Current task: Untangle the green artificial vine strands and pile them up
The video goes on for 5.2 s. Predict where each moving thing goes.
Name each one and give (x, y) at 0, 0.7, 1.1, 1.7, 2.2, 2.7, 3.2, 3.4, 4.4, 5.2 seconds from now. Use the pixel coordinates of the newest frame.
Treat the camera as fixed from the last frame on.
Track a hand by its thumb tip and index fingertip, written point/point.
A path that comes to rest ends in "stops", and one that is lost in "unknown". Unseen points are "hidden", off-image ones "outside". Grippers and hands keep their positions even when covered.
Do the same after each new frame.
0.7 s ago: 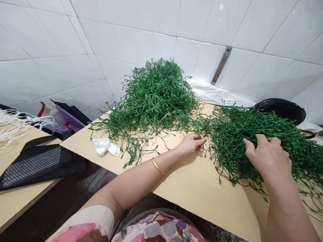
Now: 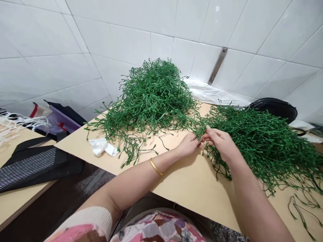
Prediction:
green artificial vine strand: (202, 137) (202, 133) (199, 132) (205, 137) (199, 140) (197, 140) (196, 139) (199, 140) (194, 141) (197, 142)
left hand: (204, 138)/(203, 146) (204, 135)/(205, 136) (201, 135)/(195, 137) (202, 133)/(199, 138) (197, 135)/(194, 137) (197, 137)/(194, 136) (193, 135)/(190, 132) (196, 135)/(194, 132) stops
right hand: (207, 128)/(206, 136) (202, 121)/(200, 118) (200, 126)/(202, 120) (204, 135)/(205, 136) (209, 137)/(213, 140) (203, 136)/(201, 142) (207, 137)/(207, 137) (212, 135)/(213, 135) (199, 140)/(198, 135) (198, 137)/(197, 143)

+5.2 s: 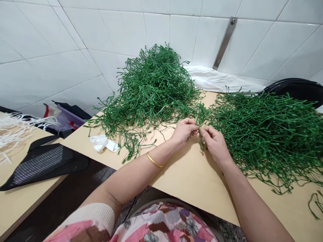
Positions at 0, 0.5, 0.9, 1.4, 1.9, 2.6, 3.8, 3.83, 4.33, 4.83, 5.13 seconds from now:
right hand: (201, 130)/(200, 136) (198, 131)/(195, 137) (199, 137)/(201, 144) (201, 128)/(199, 133) (201, 131)/(201, 138) (203, 132)/(200, 133) (199, 132)/(203, 138) (199, 132)/(202, 138) (203, 136)/(204, 143) (202, 131)/(196, 128) (200, 136)/(195, 134)

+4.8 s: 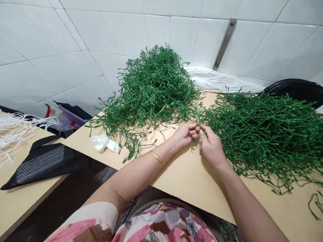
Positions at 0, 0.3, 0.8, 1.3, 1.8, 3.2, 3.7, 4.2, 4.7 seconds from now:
green artificial vine strand: (198, 134) (197, 134) (204, 139) (249, 120) hidden hidden hidden hidden hidden
green artificial vine strand: hidden hidden hidden (189, 123) (199, 134) (196, 134) (199, 133) stops
left hand: (199, 125)/(196, 125) (199, 126)/(194, 126) (205, 132)/(203, 127) (198, 116)/(192, 115) (199, 131)/(196, 129) (199, 131)/(194, 129) (200, 128)/(199, 128) (204, 134)/(201, 133) (202, 127)/(198, 128)
right hand: (202, 131)/(196, 128) (200, 136)/(195, 134) (204, 141)/(207, 148) (246, 119)/(247, 116) (211, 131)/(212, 134) unknown

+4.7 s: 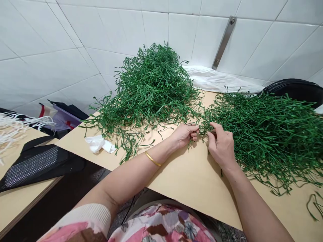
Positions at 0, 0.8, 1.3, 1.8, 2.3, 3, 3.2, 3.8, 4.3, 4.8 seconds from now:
left hand: (201, 127)/(198, 128) (200, 135)/(195, 131) (204, 136)/(200, 134) (203, 133)/(200, 136) (203, 131)/(199, 135) (201, 131)/(197, 132) (200, 131)/(196, 132) (202, 129)/(194, 129) (203, 128)/(197, 130) (202, 129)/(196, 131)
right hand: (208, 134)/(207, 126) (211, 132)/(209, 132) (205, 133)/(202, 132) (204, 135)/(200, 133) (201, 136)/(202, 136) (204, 135)/(199, 134) (205, 134)/(199, 134) (204, 134)/(201, 136) (205, 133)/(200, 130) (202, 136)/(199, 132)

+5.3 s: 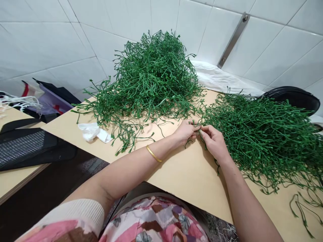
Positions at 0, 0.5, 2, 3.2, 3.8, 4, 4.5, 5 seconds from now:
left hand: (203, 126)/(196, 126) (200, 129)/(197, 128) (204, 128)/(200, 129) (203, 124)/(204, 124) (201, 124)/(203, 122) (202, 122)/(202, 120) (203, 126)/(206, 124) (202, 125)/(205, 123)
right hand: (200, 132)/(198, 132) (201, 132)/(198, 133) (200, 132)/(200, 134) (203, 131)/(201, 135) (204, 129)/(200, 131) (203, 129)/(199, 128) (204, 134)/(203, 139) (204, 133)/(200, 133)

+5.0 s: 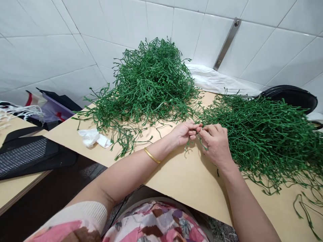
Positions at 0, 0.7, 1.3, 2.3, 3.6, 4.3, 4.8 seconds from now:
green artificial vine strand: (199, 134) (200, 134) (199, 134) (200, 134) (197, 136) (196, 134) (238, 130)
left hand: (200, 127)/(202, 125) (201, 137)/(203, 130) (200, 134)/(201, 128) (201, 136)/(200, 132) (203, 128)/(204, 128) (200, 127)/(205, 127) (195, 110)/(196, 111)
right hand: (202, 135)/(198, 135) (204, 134)/(204, 134) (203, 136)/(199, 135) (204, 134)/(198, 135) (199, 136)/(198, 135) (201, 133)/(197, 138) (230, 126)/(232, 122)

